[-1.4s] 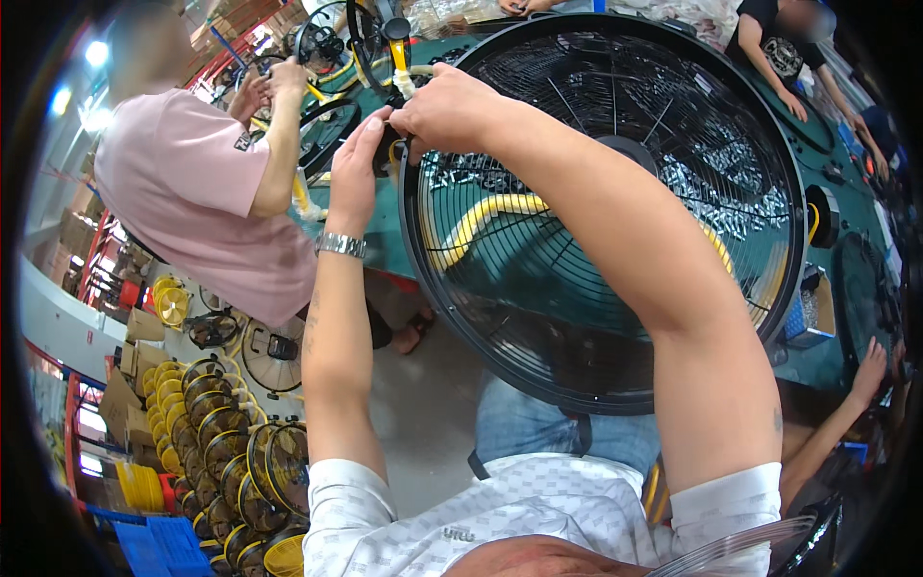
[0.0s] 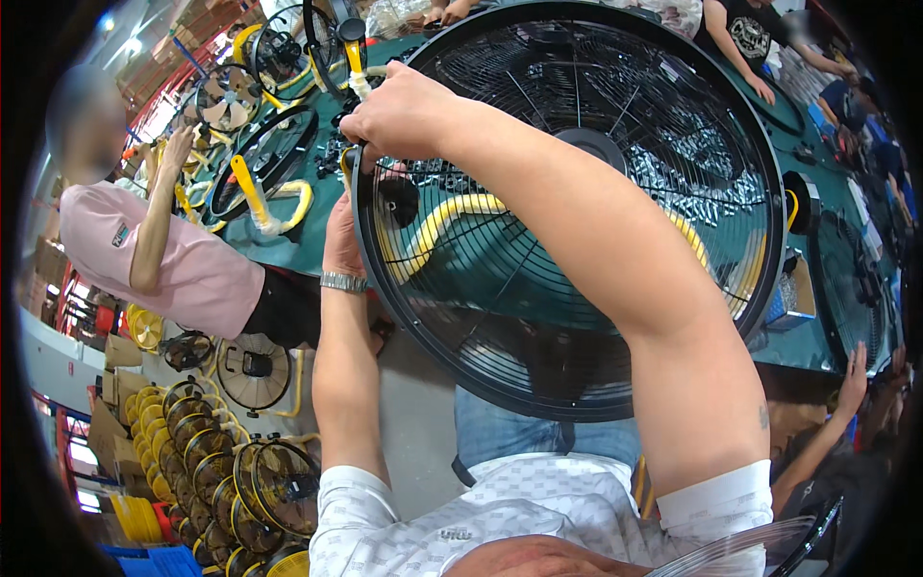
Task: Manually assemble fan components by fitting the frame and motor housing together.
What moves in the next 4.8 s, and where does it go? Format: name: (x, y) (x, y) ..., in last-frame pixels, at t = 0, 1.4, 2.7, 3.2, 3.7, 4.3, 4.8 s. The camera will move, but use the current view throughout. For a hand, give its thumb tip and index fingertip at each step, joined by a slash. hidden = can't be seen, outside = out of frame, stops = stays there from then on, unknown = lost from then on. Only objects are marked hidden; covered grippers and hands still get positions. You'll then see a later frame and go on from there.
black fan cage with motor on yellow stand: (580, 170) (579, 169) (585, 176) (580, 178) (537, 159) (561, 169) (577, 170)
black round tightening knob: (350, 166) (322, 138) (332, 162) (336, 159) (333, 157) (334, 159) (339, 163)
left hand: (365, 184)/(378, 168) (288, 119)/(326, 102) (315, 141)/(337, 119) (326, 147)/(344, 123) (331, 164)/(339, 131) (322, 172)/(337, 133) (328, 179)/(321, 151)

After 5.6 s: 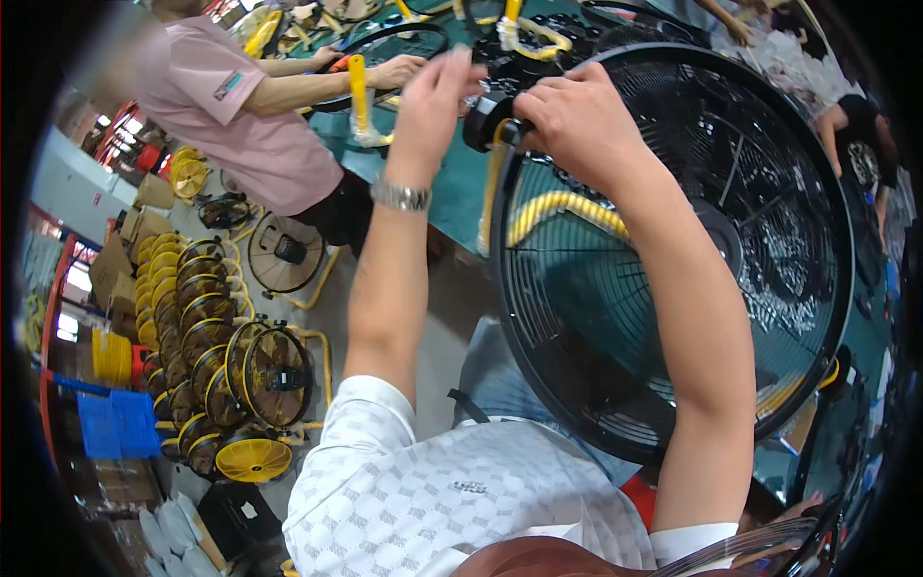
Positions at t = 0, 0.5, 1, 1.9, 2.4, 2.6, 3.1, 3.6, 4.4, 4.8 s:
black fan cage with motor on yellow stand: (695, 245) (702, 244) (706, 242) (700, 247) (703, 259) (700, 260) (704, 264) (699, 264) (710, 261) (695, 264)
black round tightening knob: (486, 123) (489, 120) (478, 113) (463, 104) (501, 108) (506, 103) (512, 104) (507, 107) (499, 112) (499, 112)
left hand: (456, 60)/(473, 68) (479, 106)/(499, 86) (499, 94)/(514, 102) (465, 101)/(465, 81) (504, 82)/(505, 96) (495, 80)/(510, 83) (499, 78)/(516, 84) (521, 78)/(516, 91) (387, 168)/(387, 151) (462, 53)/(477, 64)
right hand: (525, 137)/(532, 118) (527, 139)/(535, 123) (456, 162)/(442, 145) (847, 322)/(829, 322) (841, 363)/(847, 345) (839, 317)/(827, 329) (852, 324)/(841, 334) (853, 346)/(850, 339) (857, 347)/(852, 329) (849, 356)/(851, 332)

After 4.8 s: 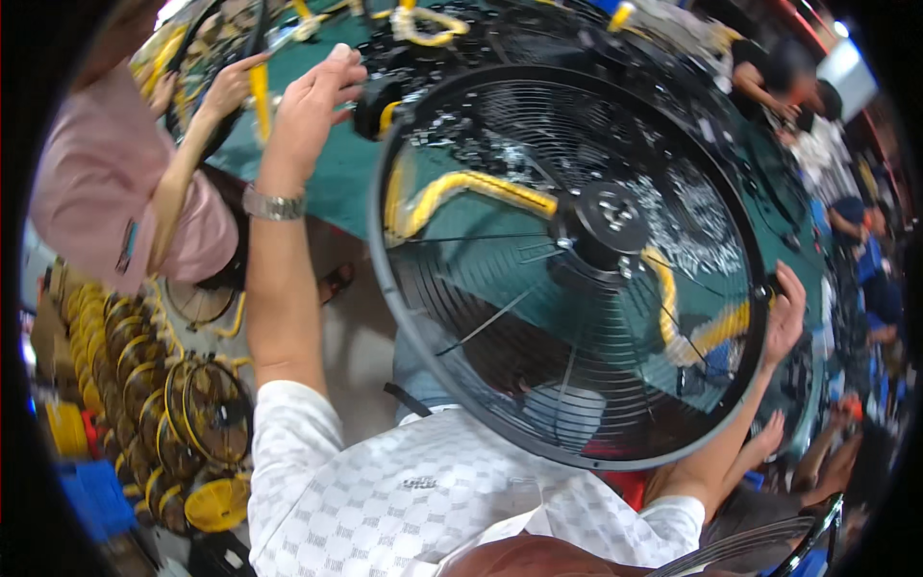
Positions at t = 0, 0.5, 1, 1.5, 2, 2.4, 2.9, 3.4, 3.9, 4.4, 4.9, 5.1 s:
black fan cage with motor on yellow stand: (601, 231) (603, 236) (603, 238) (612, 235) (602, 235) (601, 234) (612, 240) (550, 202) (572, 208) (556, 190) (577, 202) (562, 191)
black round tightening knob: (375, 110) (367, 107) (372, 99) (382, 103) (386, 100) (396, 93) (371, 108) (356, 98) hidden hidden hidden hidden
black round tightening knob: (773, 291) (772, 298) (770, 296) (768, 296) (769, 301) (770, 298) (774, 303) (759, 292) (749, 279) (739, 271) (750, 292) (753, 288)
left hand: (337, 54)/(356, 63) (348, 69)/(373, 56) (352, 70)/(364, 47) (360, 94)/(380, 73) (360, 90)/(385, 76) (409, 75)/(388, 97) (360, 43)/(376, 49) (351, 82)/(370, 57) (354, 65)/(374, 55) (378, 45)/(389, 50) (381, 48)/(389, 54) (418, 36)/(421, 44)
right hand: (782, 296)/(780, 274) (785, 264)/(785, 254) (785, 260)/(782, 248) (784, 283)/(771, 277) (769, 253)/(759, 277) (783, 289)/(777, 277) (782, 299)/(788, 276) (792, 237)/(795, 232) (756, 232)/(736, 249) (743, 233)/(726, 245) (763, 270)/(760, 267) (769, 260)/(753, 257)

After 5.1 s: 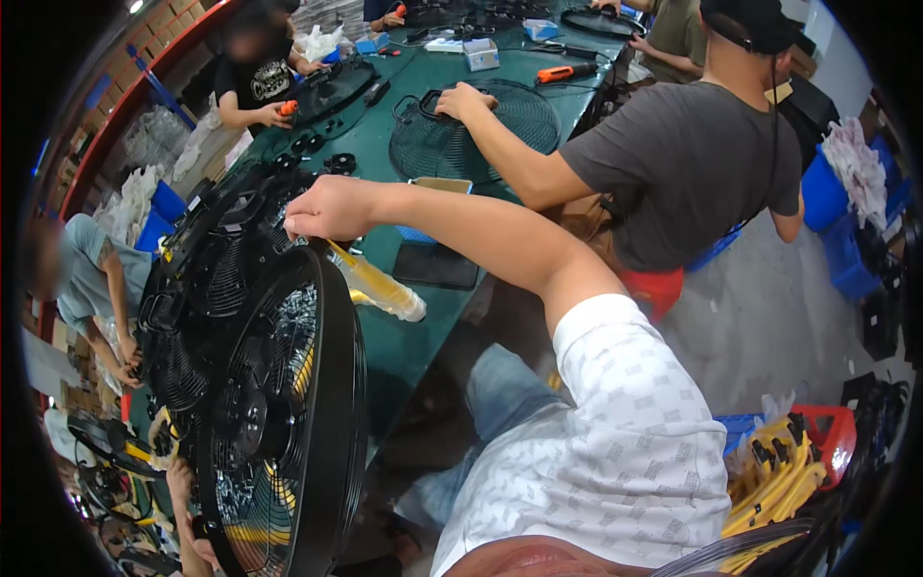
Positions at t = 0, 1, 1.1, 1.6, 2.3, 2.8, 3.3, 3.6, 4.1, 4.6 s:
black round tightening knob: (332, 235) hidden hidden (325, 228) (334, 235) (327, 243) (335, 245) (326, 235) (334, 214) (334, 221)
left hand: (169, 482)/(175, 475) (172, 508)/(178, 497) (182, 511)/(191, 505) (174, 528)/(163, 511) (180, 505)/(196, 509) (181, 536)/(169, 517) (203, 539)/(189, 520) (184, 500)/(205, 507) (170, 512)/(185, 506) (188, 523)/(176, 510)
right hand: (293, 230)/(302, 238) (299, 230)/(303, 231) (299, 228)/(301, 226) (301, 216)/(305, 228) (292, 222)/(309, 230) (291, 227)/(286, 207) (300, 229)/(303, 235) (302, 222)/(308, 227) (313, 205)/(315, 213) (315, 207)/(315, 216)

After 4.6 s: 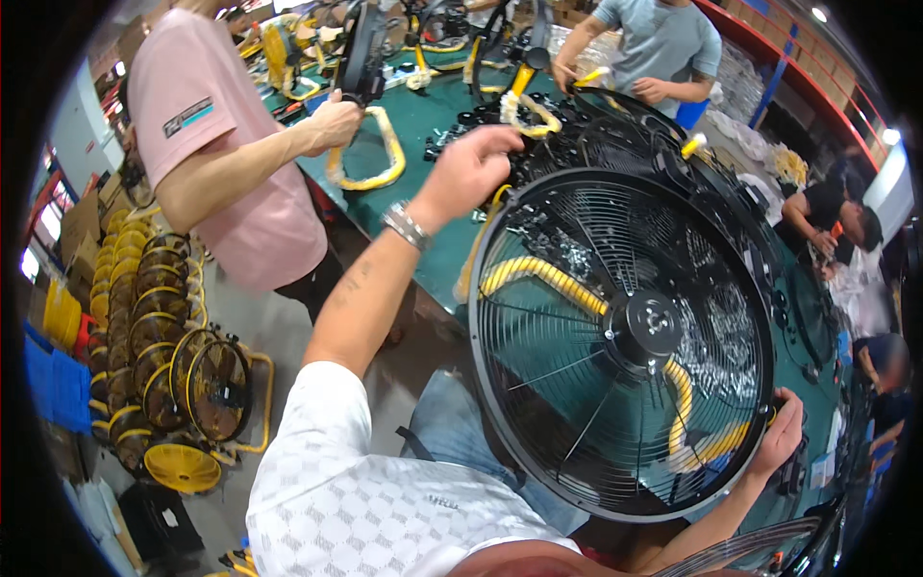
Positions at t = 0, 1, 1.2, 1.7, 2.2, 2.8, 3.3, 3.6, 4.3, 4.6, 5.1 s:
black round tightening knob: (498, 185) hidden hidden (481, 176) (489, 172) (499, 167) (496, 171) stops
left hand: (505, 156)/(519, 143) (547, 188)/(514, 188) (531, 168)/(520, 175) (455, 114)/(478, 110) (461, 135)/(476, 123) (471, 155)/(496, 147) (487, 145)/(503, 153) (490, 158)/(506, 157) (500, 166)/(514, 162) stops
right hand: (791, 403)/(781, 394) (789, 404)/(778, 404) (782, 386)/(770, 399) (782, 408)/(798, 391) (768, 360)/(748, 375) (782, 366)/(758, 382) (759, 373)/(748, 385) (778, 408)/(782, 393) (784, 388)/(771, 397) (791, 398)/(794, 386) (793, 400)/(792, 387)

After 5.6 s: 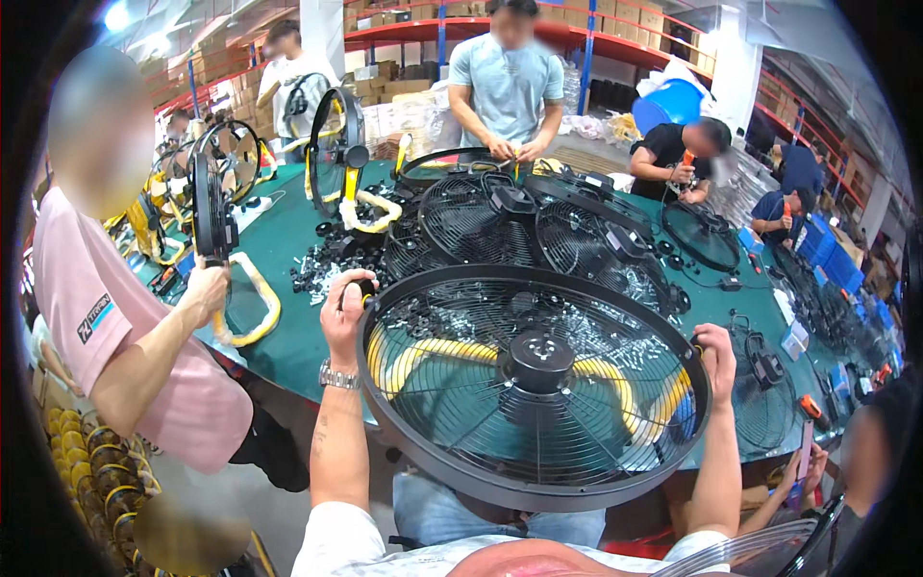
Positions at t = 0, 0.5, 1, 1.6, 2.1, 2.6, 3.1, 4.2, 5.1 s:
black fan cage with motor on yellow stand: (538, 365) (536, 364) (536, 366) (537, 368) (532, 363) (523, 358) (531, 361) (542, 360) (563, 361)
black round tightening knob: (361, 293) (359, 291) (359, 292) (358, 294) (345, 295) (341, 281) (349, 288) (370, 285) (377, 301)
left hand: (353, 286)/(363, 276) (350, 284)/(363, 276) (349, 286)/(363, 275) (348, 284)/(360, 277) (346, 286)/(350, 277) (343, 261)/(350, 275) (336, 269)/(353, 277) (360, 272)/(377, 278) (409, 374)/(433, 354)
right hand: (711, 338)/(701, 330) (706, 329)/(695, 337) (701, 328)/(690, 341) (714, 353)/(709, 333) (705, 354)/(702, 330) (699, 346)/(696, 332) (698, 331)/(688, 327) (715, 323)/(699, 333) (694, 394)/(669, 381)

